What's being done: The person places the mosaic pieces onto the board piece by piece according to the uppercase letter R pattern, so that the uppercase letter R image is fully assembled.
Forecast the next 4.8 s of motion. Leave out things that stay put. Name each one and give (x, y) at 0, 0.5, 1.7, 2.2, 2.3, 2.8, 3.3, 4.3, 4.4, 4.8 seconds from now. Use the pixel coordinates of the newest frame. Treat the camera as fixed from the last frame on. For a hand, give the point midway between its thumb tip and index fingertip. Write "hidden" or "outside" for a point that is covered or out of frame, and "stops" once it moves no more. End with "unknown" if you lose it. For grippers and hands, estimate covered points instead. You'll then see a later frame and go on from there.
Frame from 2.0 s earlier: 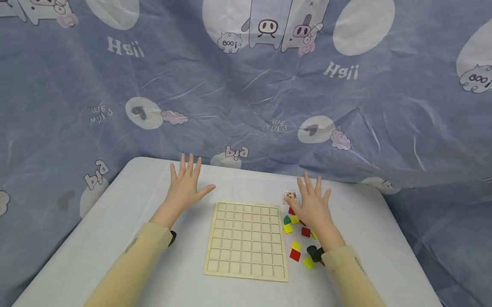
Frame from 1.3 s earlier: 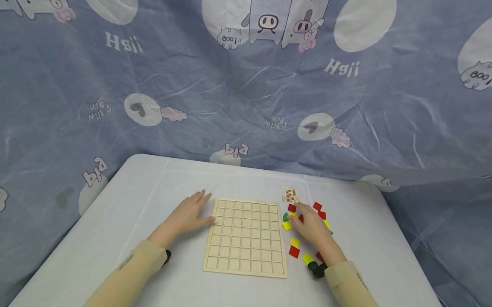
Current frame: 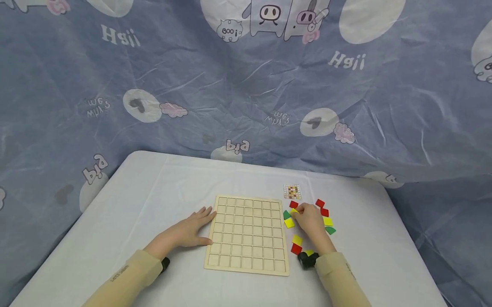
yellow square tile: (294, 211) (251, 208) (240, 211) stops
red square tile: (305, 217) (305, 217) (305, 217) (305, 217) (307, 217) (308, 216) (282, 208) (250, 212) stops
right hand: (300, 214) (258, 207) (272, 201) (313, 214) (313, 216) (312, 219) (288, 207) (255, 210) (255, 210) (259, 208)

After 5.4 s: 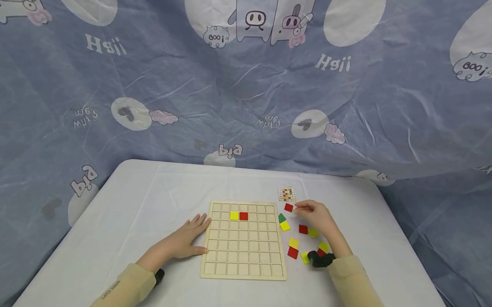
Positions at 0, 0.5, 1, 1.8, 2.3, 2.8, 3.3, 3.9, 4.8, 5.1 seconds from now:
yellow square tile: (314, 233) (314, 233) (314, 233) (271, 216) (254, 215) stops
green quarter-circle tile: (326, 231) (326, 231) (326, 231) (326, 231) (326, 231) (326, 231) (326, 231) (325, 233) (317, 231) (297, 217)
right hand: (301, 209) (316, 227) (317, 235) (279, 216) (259, 214) (259, 216) (281, 209) (329, 228) (324, 233) (304, 220)

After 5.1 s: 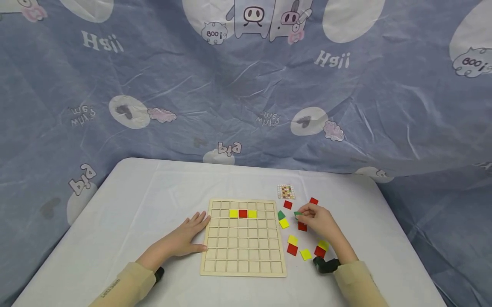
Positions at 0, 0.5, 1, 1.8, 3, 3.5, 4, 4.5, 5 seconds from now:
green quarter-circle tile: (297, 214) (267, 208) (261, 213) stops
red square tile: (288, 205) (288, 205) (288, 205) hidden (287, 206) (285, 203) (266, 222) stops
right hand: (303, 217) (274, 210) (266, 214) (278, 204) (293, 208) (292, 205) (272, 221) (269, 221) (268, 223)

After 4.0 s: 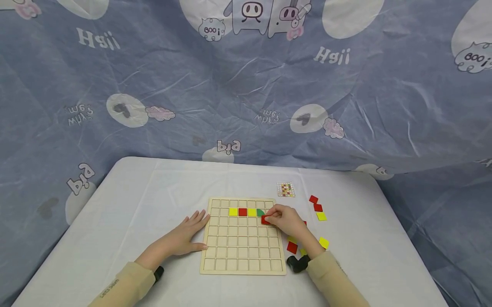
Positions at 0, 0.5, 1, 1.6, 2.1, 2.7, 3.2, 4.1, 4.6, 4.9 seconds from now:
green quarter-circle tile: (281, 214) (281, 214) (281, 214) (281, 214) (281, 213) (281, 216) (282, 218) (262, 231) stops
right hand: (271, 219) (268, 220) (268, 222) (287, 208) (286, 212) (285, 217) (287, 220) (268, 230) stops

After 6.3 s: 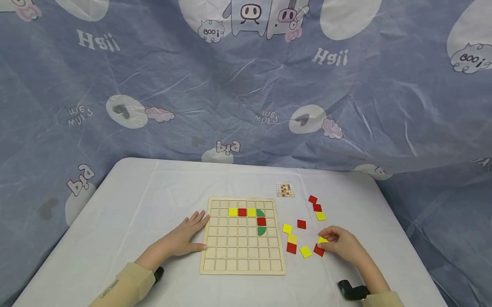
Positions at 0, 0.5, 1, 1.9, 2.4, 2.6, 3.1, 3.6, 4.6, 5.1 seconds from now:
yellow square tile: (323, 240) (323, 240) (294, 228) (253, 230) stops
red square tile: (301, 224) (301, 224) (301, 224) (301, 224) (301, 224) (301, 224) (301, 224) (302, 224) (295, 223) (260, 224)
right hand: (324, 241) (325, 241) (300, 228) (258, 228) (258, 229) (261, 225) (301, 215) (306, 224) (300, 223) (266, 222)

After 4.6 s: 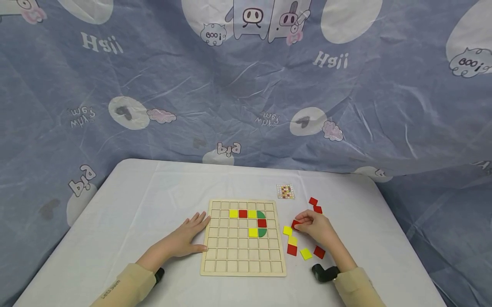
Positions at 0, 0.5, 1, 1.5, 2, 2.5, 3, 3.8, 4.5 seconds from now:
red square tile: (296, 224) (260, 225) (243, 231) stops
yellow square tile: (321, 218) (321, 218) (321, 218) (321, 218) (321, 218) (321, 217) (321, 215) (319, 220) (265, 221)
right hand: (300, 225) (266, 224) (248, 229) (247, 231) (264, 217) (305, 216) (325, 216) (325, 223) (271, 220)

